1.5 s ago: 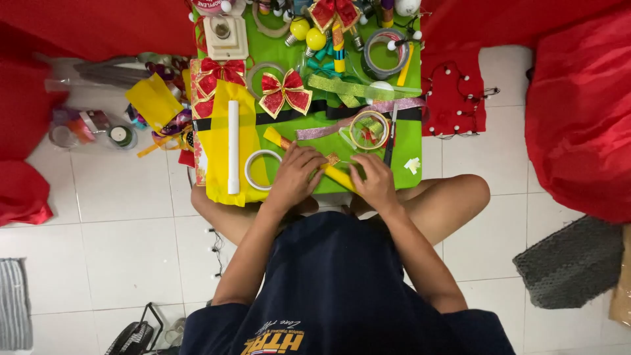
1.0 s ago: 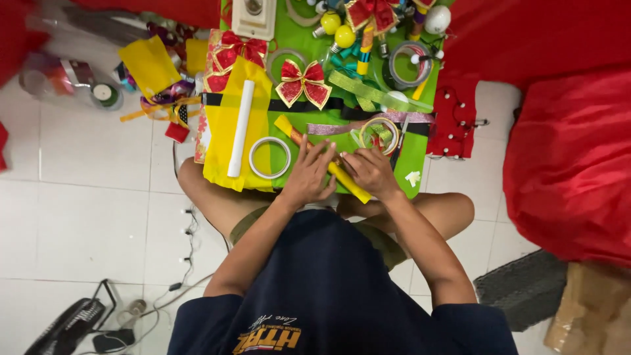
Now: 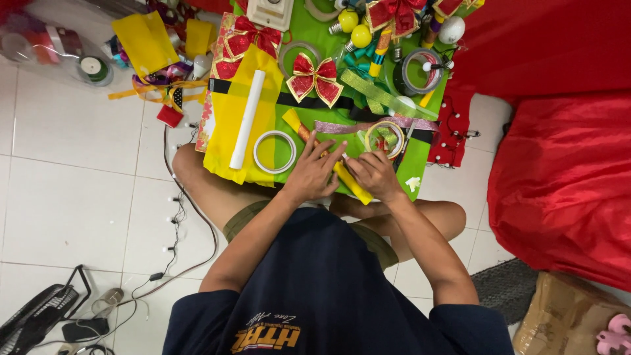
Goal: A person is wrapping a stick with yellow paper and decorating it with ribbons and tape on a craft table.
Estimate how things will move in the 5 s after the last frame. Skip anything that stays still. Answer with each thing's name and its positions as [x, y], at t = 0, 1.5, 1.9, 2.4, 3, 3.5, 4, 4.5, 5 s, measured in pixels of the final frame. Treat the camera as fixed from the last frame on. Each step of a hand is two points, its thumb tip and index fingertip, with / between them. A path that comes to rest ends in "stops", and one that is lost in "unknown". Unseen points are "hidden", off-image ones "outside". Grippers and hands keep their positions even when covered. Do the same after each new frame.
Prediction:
right hand: [348, 160]/[349, 160] [349, 161]/[346, 149] [354, 157]/[355, 140] [349, 158]/[347, 150] [349, 158]/[346, 150] [348, 160]/[344, 150] stops

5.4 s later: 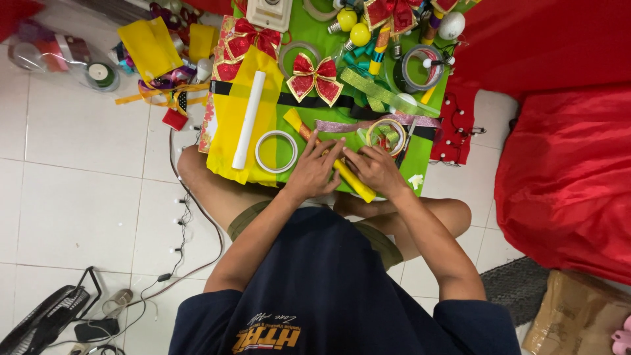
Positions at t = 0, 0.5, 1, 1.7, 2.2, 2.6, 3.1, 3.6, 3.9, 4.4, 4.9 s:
right hand: [348, 160]/[343, 146] [361, 162]/[349, 150] [365, 167]/[349, 151] [361, 166]/[349, 143] [354, 172]/[346, 151] [349, 168]/[346, 149] [347, 174]/[344, 151] [356, 172]/[356, 141] [354, 176]/[350, 151] [357, 171]/[356, 144] [353, 169]/[348, 152]

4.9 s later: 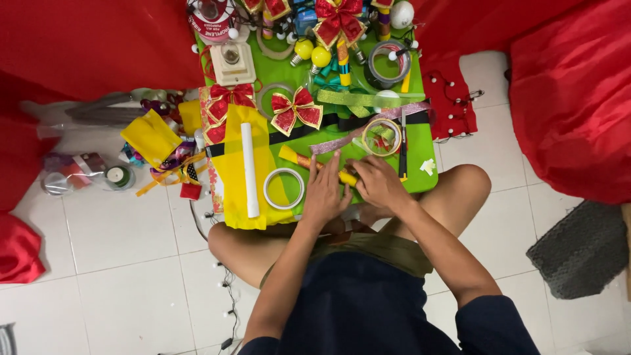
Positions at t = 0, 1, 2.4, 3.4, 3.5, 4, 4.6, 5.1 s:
yellow paper-wrapped stick with orange glitter ribbon: [329, 171] [328, 174] [325, 214] [332, 229] [331, 228] [327, 224] [329, 224] [333, 225]
small white tape backing strip: hidden hidden [367, 212] hidden hidden [358, 219] [361, 223] [365, 225]
left hand: [347, 184]/[338, 150] [333, 198]/[328, 186] [343, 221]/[333, 204] [353, 241]/[342, 221] [352, 240]/[341, 219] [347, 236]/[335, 215] [347, 235]/[335, 215] [353, 236]/[341, 215]
right hand: [360, 177]/[349, 164] [354, 191]/[355, 178] [370, 231]/[372, 223] [362, 230]/[362, 228] [359, 229]/[359, 225] [357, 230]/[359, 226] [379, 220]/[362, 222] [361, 219]/[362, 223]

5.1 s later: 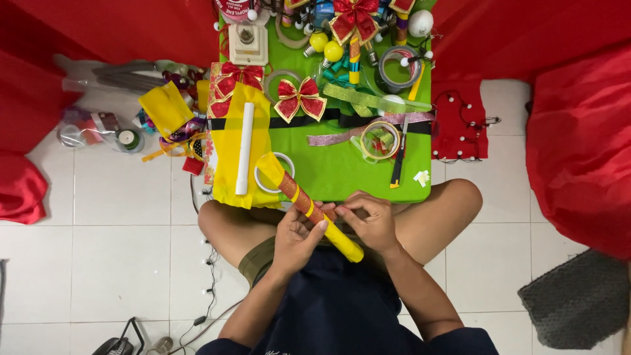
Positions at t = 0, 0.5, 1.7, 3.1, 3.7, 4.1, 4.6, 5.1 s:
yellow paper-wrapped stick with orange glitter ribbon: [311, 209] [306, 213] [313, 214] [300, 219] stops
left hand: [328, 224]/[321, 202] [325, 226]/[318, 206] [325, 225]/[325, 206] [333, 219]/[313, 216] [335, 220]/[314, 217] stops
right hand: [339, 208]/[339, 212] [343, 218]/[346, 212] [351, 218]/[360, 204] [343, 218]/[345, 214] [340, 223]/[339, 216] stops

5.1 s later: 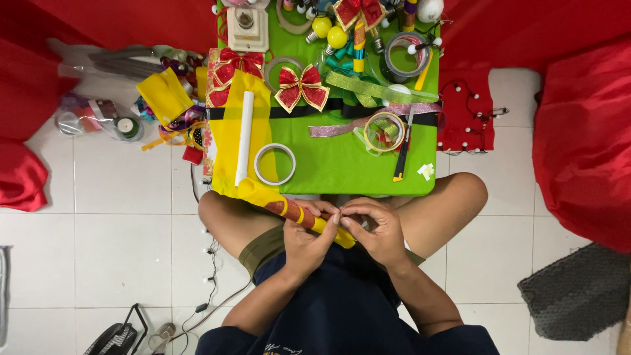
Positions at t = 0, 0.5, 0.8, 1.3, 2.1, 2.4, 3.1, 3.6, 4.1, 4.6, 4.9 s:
left hand: [339, 216]/[318, 215] [341, 214]/[318, 214] [344, 218]/[321, 217] [344, 219]/[322, 217] [340, 215]/[318, 216] [341, 216]/[319, 218] [349, 221]/[330, 220] [352, 222]/[332, 223] [350, 219]/[329, 221] [343, 215]/[322, 218] [343, 214]/[321, 218]
right hand: [340, 219]/[340, 211] [345, 217]/[344, 208] [347, 212]/[349, 202] [347, 211]/[351, 202] [354, 220]/[359, 204] [350, 218]/[357, 202] [350, 217]/[351, 203] [353, 218]/[352, 204] [349, 213]/[350, 198] [349, 216]/[349, 212] [351, 217]/[348, 211]

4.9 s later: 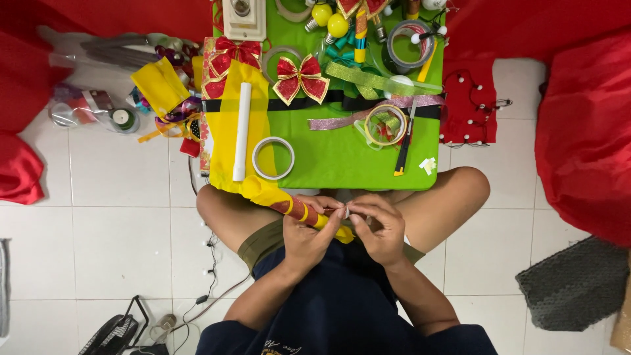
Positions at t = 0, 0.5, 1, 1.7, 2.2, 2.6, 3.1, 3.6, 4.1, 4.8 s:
yellow paper-wrapped stick with orange glitter ribbon: [303, 212] [301, 214] [308, 219] [311, 220] [309, 216] [307, 215] [308, 223] [316, 217] [338, 190] [342, 170]
small white tape backing strip: [347, 211] [345, 210] hidden hidden [350, 210] [353, 208] [364, 201] [374, 195] [383, 189] [429, 161]
left hand: [343, 210]/[321, 214] [346, 210]/[324, 216] [349, 214]/[328, 218] [349, 213]/[329, 218] [351, 212]/[330, 217] [350, 209]/[328, 215] [347, 211]/[327, 218] [356, 208]/[336, 213] [374, 190]/[354, 193] [378, 166]/[357, 171]
right hand: [352, 214]/[349, 207] [350, 213]/[346, 205] [349, 209]/[347, 206] [353, 208]/[348, 205] [355, 206]/[349, 204] [358, 202]/[354, 203] [353, 206]/[355, 204] [364, 200]/[362, 199] [391, 187]/[387, 188] [437, 161]/[436, 160]

